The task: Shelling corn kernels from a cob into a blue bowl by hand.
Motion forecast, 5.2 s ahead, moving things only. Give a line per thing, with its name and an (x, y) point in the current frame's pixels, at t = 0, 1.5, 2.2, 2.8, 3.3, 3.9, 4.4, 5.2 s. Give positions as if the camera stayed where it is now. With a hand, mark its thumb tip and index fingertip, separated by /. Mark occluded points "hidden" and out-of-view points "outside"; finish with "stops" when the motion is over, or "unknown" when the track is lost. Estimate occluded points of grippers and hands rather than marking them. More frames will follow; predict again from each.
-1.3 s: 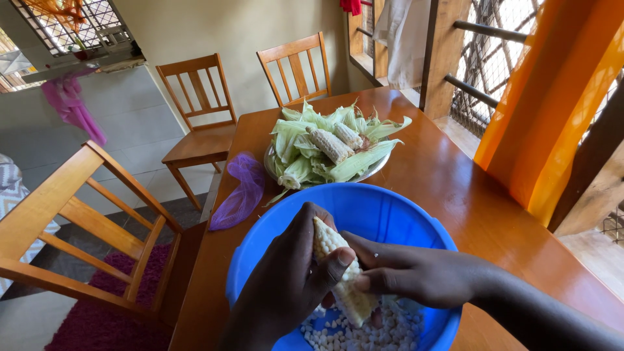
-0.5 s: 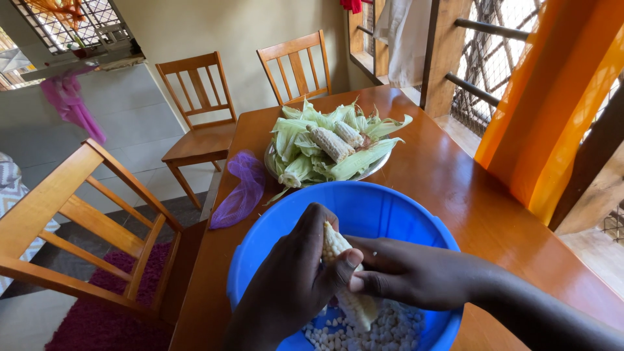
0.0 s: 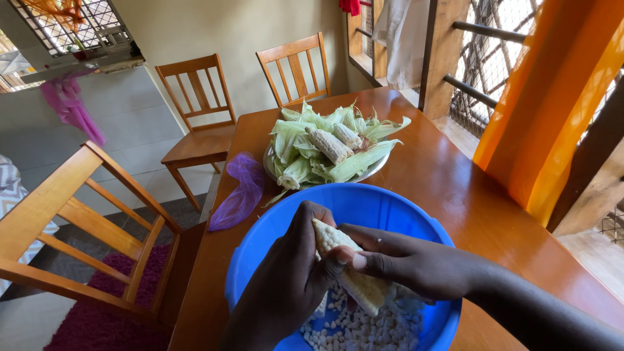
partly shelled white corn cob piece: (350, 265) (340, 258) (344, 249) (327, 249) (333, 254) (323, 246) (324, 241) (329, 252)
left hand: (344, 246)/(331, 235) (335, 241)/(329, 227) (335, 241)/(330, 216) (323, 231)/(308, 223) (339, 245)/(317, 231) (348, 251)/(297, 242) (333, 242)/(301, 225) (322, 238)/(312, 220)
right hand: (352, 261)/(329, 230) (361, 272)/(331, 225) (350, 280)/(323, 242) (347, 232)/(347, 241) (347, 246)/(351, 254) (339, 255)/(342, 254) (360, 238)/(364, 248) (346, 244)/(325, 230)

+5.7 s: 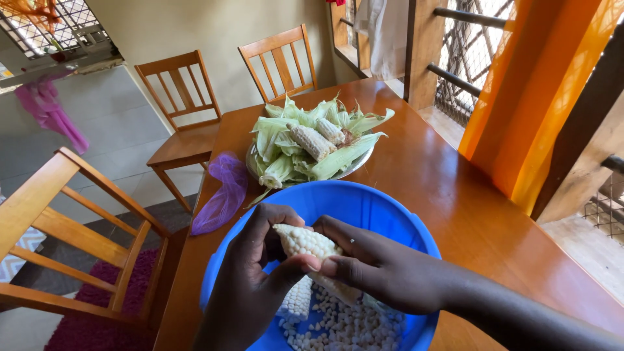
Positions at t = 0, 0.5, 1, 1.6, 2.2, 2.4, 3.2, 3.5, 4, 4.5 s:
partly shelled white corn cob piece: (316, 254) (317, 255) (319, 260) (326, 263) (331, 264) (326, 259) (334, 261) (340, 260) stops
left hand: (315, 259)/(298, 236) (299, 241)/(313, 224) (309, 254)/(321, 233) (303, 245)/(313, 227) (314, 246)/(321, 231) (311, 244)/(318, 230) (307, 246)/(316, 229) (316, 250)/(320, 231) (309, 247)/(317, 230) (316, 249)/(326, 234)
right hand: (316, 261)/(298, 244) (318, 264)/(298, 241) (322, 275)/(308, 247) (329, 251)/(309, 240) (323, 248)/(323, 251) (325, 255)/(324, 250) (330, 252)/(315, 202) (330, 245)/(320, 234) (335, 239)/(321, 230) (327, 245)/(312, 235)

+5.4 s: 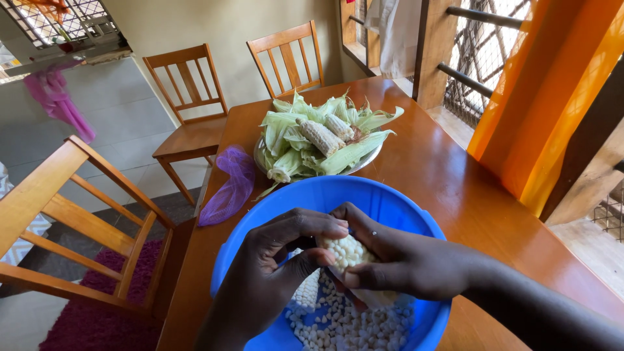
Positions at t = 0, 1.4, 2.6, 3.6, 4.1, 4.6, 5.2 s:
partly shelled white corn cob piece: (355, 263) (351, 265) (357, 269) (359, 275) (355, 258) (348, 240) (310, 234)
left hand: (336, 251)/(344, 234) (340, 248)/(344, 242) (336, 254)/(330, 220) (330, 235)/(334, 235) (379, 300)/(332, 192) (367, 277)/(311, 186) (297, 244)/(301, 223)
right hand: (345, 277)/(320, 231) (328, 284)/(333, 257) (342, 242)/(316, 213) (359, 259)/(334, 209) (341, 235)/(314, 203) (350, 228)/(333, 220) (328, 253)/(305, 212)

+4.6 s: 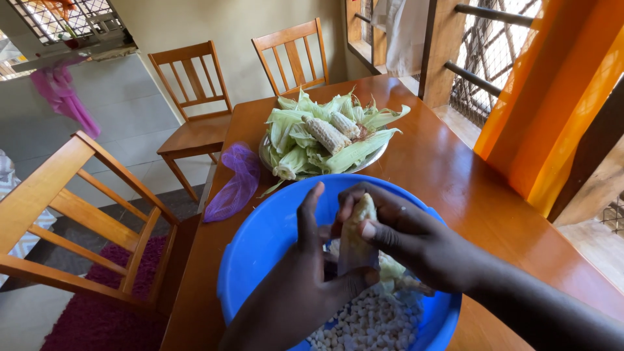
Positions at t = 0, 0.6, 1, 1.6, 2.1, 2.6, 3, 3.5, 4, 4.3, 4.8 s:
partly shelled white corn cob piece: (358, 239) (319, 233) (332, 234) (331, 235) (325, 237) (326, 242) (334, 244) (333, 237) (332, 238) (337, 248) (326, 242)
left hand: (377, 276)/(320, 185) (306, 242)/(309, 221) (324, 246)/(320, 228) (323, 251)/(317, 224) (323, 239)/(313, 223) (327, 241)/(312, 237) (336, 253)/(320, 229) (338, 252)/(317, 221) (337, 259)/(320, 216) (340, 272)/(327, 230) (328, 262)/(321, 227)
right hand: (361, 227)/(343, 218) (338, 252)/(315, 210) (335, 247)/(325, 229) (336, 253)/(329, 234) (335, 250)/(329, 224) (331, 269)/(319, 221) (342, 223)/(319, 231) (342, 239)/(325, 228) (347, 227)/(325, 225) (337, 273)/(334, 239) (342, 252)/(325, 231)

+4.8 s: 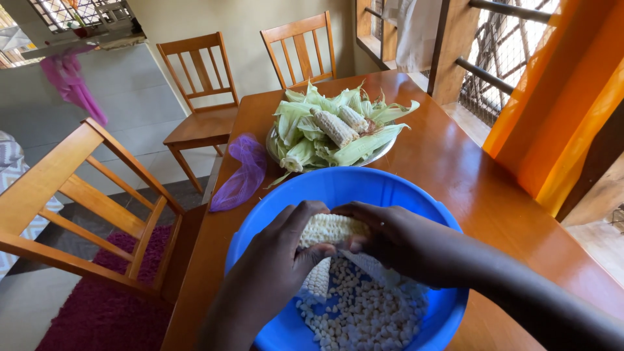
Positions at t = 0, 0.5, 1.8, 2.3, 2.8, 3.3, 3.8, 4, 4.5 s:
left hand: (334, 250)/(328, 216) (331, 243)/(326, 211) (337, 240)/(327, 204) (335, 244)/(325, 208) (335, 242)/(323, 209) (341, 250)/(330, 215) (336, 241)/(320, 204) (330, 236)/(316, 202) (329, 234)/(312, 205)
right hand: (349, 241)/(331, 221) (343, 252)/(324, 219) (351, 250)/(327, 201) (350, 242)/(329, 211) (357, 217)/(330, 213) (355, 208)/(349, 241) (352, 240)/(330, 205) (344, 247)/(325, 204) (364, 200)/(338, 205)

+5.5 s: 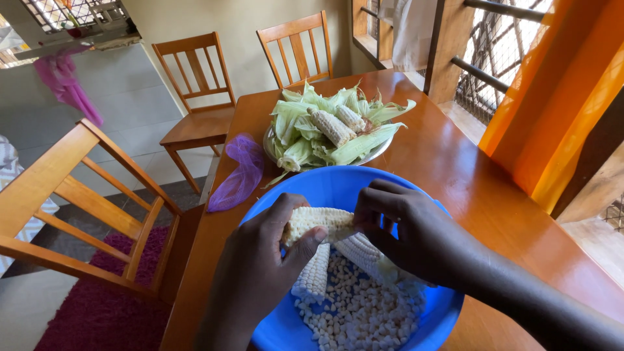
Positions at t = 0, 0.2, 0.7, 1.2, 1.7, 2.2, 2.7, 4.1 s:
partly shelled white corn cob piece: (322, 225) (323, 227) (327, 236) (324, 233) (326, 238) (331, 239) (334, 241) (334, 274)
left hand: (324, 230)/(306, 213) (327, 235)/(310, 213) (333, 246)/(318, 218) (329, 242)/(313, 216) (332, 247)/(313, 231) (334, 248)/(320, 222) (335, 251)/(321, 225) (209, 250)/(190, 247)
right hand: (355, 221)/(364, 233) (350, 230)/(349, 220) (368, 239)/(366, 240) (357, 239)/(350, 232) (362, 241)/(359, 241) (350, 267)/(327, 219) (345, 273)/(331, 223) (353, 289)/(332, 248)

